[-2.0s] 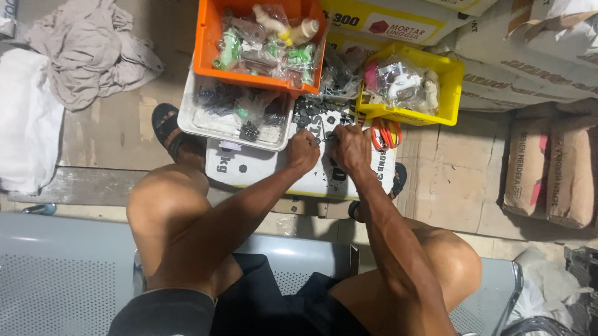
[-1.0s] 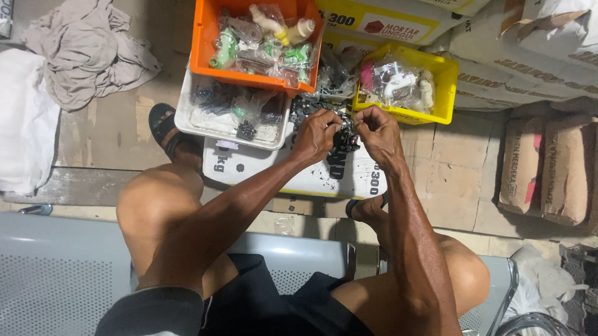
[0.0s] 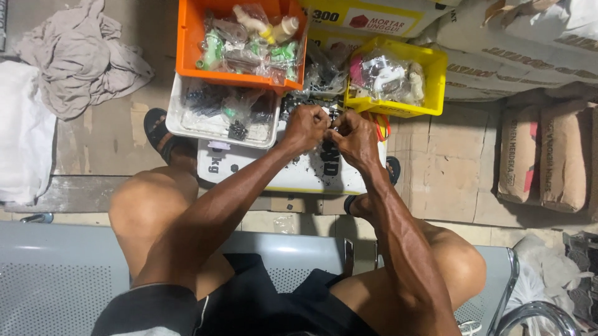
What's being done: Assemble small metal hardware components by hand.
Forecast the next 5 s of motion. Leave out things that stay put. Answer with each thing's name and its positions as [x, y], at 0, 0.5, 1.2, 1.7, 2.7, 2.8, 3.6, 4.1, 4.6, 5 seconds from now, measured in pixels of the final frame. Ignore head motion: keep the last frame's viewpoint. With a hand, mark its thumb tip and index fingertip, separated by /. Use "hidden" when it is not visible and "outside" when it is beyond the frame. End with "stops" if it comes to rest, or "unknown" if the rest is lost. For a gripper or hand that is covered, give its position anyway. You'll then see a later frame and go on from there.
bunch of metal nails with black washers: [334, 131] [338, 135] [346, 129] [346, 128] [339, 130] [339, 129] [329, 141] [336, 127] [342, 120] [337, 132]
left hand: [327, 122]/[328, 125] [309, 139]/[309, 140] [304, 135]/[303, 134] [307, 134]/[307, 136] [328, 130]/[327, 133] [327, 133]/[327, 135] [317, 134]/[319, 138] [321, 126]/[322, 128] [327, 112]/[321, 107] [329, 125]/[332, 126]
right hand: [325, 134]/[334, 128] [335, 135]/[336, 133] [352, 133]/[346, 130] [341, 133]/[344, 131] [338, 131]/[344, 132] [340, 128]/[342, 128] [329, 139]/[327, 136] [337, 130]/[337, 121] [337, 120]/[342, 118] [330, 138]/[337, 131]

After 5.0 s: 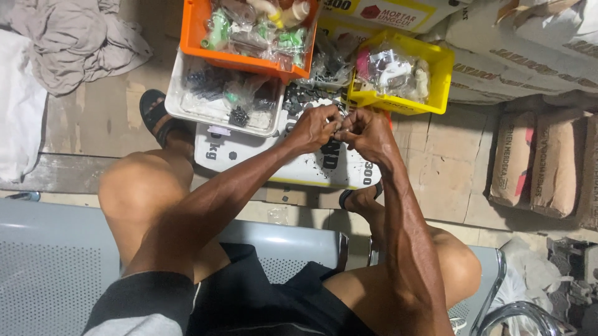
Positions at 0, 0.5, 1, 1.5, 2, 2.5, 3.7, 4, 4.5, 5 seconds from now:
bunch of metal nails with black washers: [343, 131] [335, 126] [321, 132] [337, 130] [330, 120] [337, 126] [342, 128] [342, 125] [335, 128] [334, 131]
left hand: [334, 122]/[337, 123] [317, 125]/[315, 127] [305, 129]/[305, 131] [299, 128]/[302, 128] [323, 125]/[331, 106] [330, 116]/[333, 117] [336, 105]/[336, 107] [319, 125]/[321, 121] [303, 134]/[302, 135] [314, 129]/[317, 119]
right hand: [336, 136]/[343, 130] [342, 126]/[345, 121] [323, 131]/[319, 131] [340, 138]/[337, 134] [338, 124]/[338, 121] [338, 118]/[340, 111] [342, 116]/[342, 107] [344, 120]/[347, 112] [330, 131]/[327, 128] [334, 136]/[333, 129]

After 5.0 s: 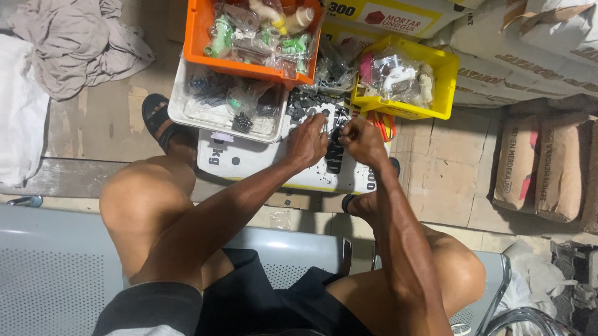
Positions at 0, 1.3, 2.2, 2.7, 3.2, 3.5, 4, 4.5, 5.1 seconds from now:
left hand: [323, 134]/[327, 124] [338, 112]/[332, 110] [317, 141]/[316, 144] [314, 137]/[314, 145] [316, 135]/[316, 142] [332, 128]/[341, 115] [332, 127]/[335, 131] [332, 122]/[335, 122] [320, 124]/[319, 128]
right hand: [343, 141]/[342, 134] [344, 120]/[344, 115] [349, 129]/[349, 121] [346, 135]/[338, 132] [346, 151]/[344, 144] [347, 133]/[342, 128] [344, 130]/[341, 126] [340, 124]/[340, 122] [339, 138]/[341, 137]

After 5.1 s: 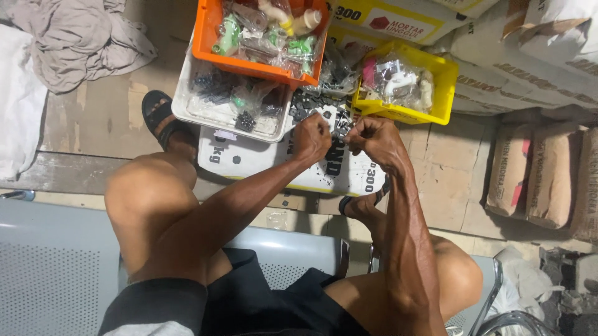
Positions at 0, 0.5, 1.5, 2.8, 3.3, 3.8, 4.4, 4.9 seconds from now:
bunch of metal nails with black washers: [350, 141] [356, 134] [359, 140] [363, 142] [354, 142] [352, 139] [344, 136] [352, 137]
left hand: [326, 125]/[326, 129] [320, 140]/[317, 146] [342, 133]/[352, 129] [350, 135]/[349, 145] [351, 129]/[355, 130] [316, 145]/[316, 148] [313, 146]/[311, 151] [312, 148]/[311, 151]
right hand: [348, 140]/[350, 138] [352, 136]/[350, 132] [375, 148]/[371, 134] [364, 134]/[365, 128] [354, 141]/[361, 134] [351, 149]/[354, 144] [343, 140]/[338, 135] [361, 138]/[353, 134]

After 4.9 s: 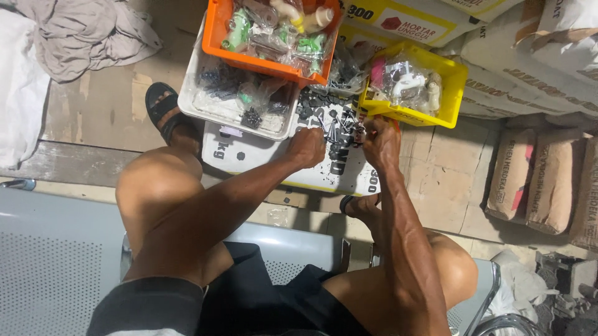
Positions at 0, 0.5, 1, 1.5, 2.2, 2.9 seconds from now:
left hand: [319, 145]/[318, 148] [322, 146]/[322, 148] [342, 137]/[343, 138] [344, 137]/[344, 140] [342, 126]/[342, 131] [318, 139]/[319, 142]
right hand: [369, 136]/[362, 132] [352, 149]/[355, 147] [360, 135]/[358, 128] [350, 140]/[350, 136] [341, 136]/[346, 134] [349, 140]/[347, 128]

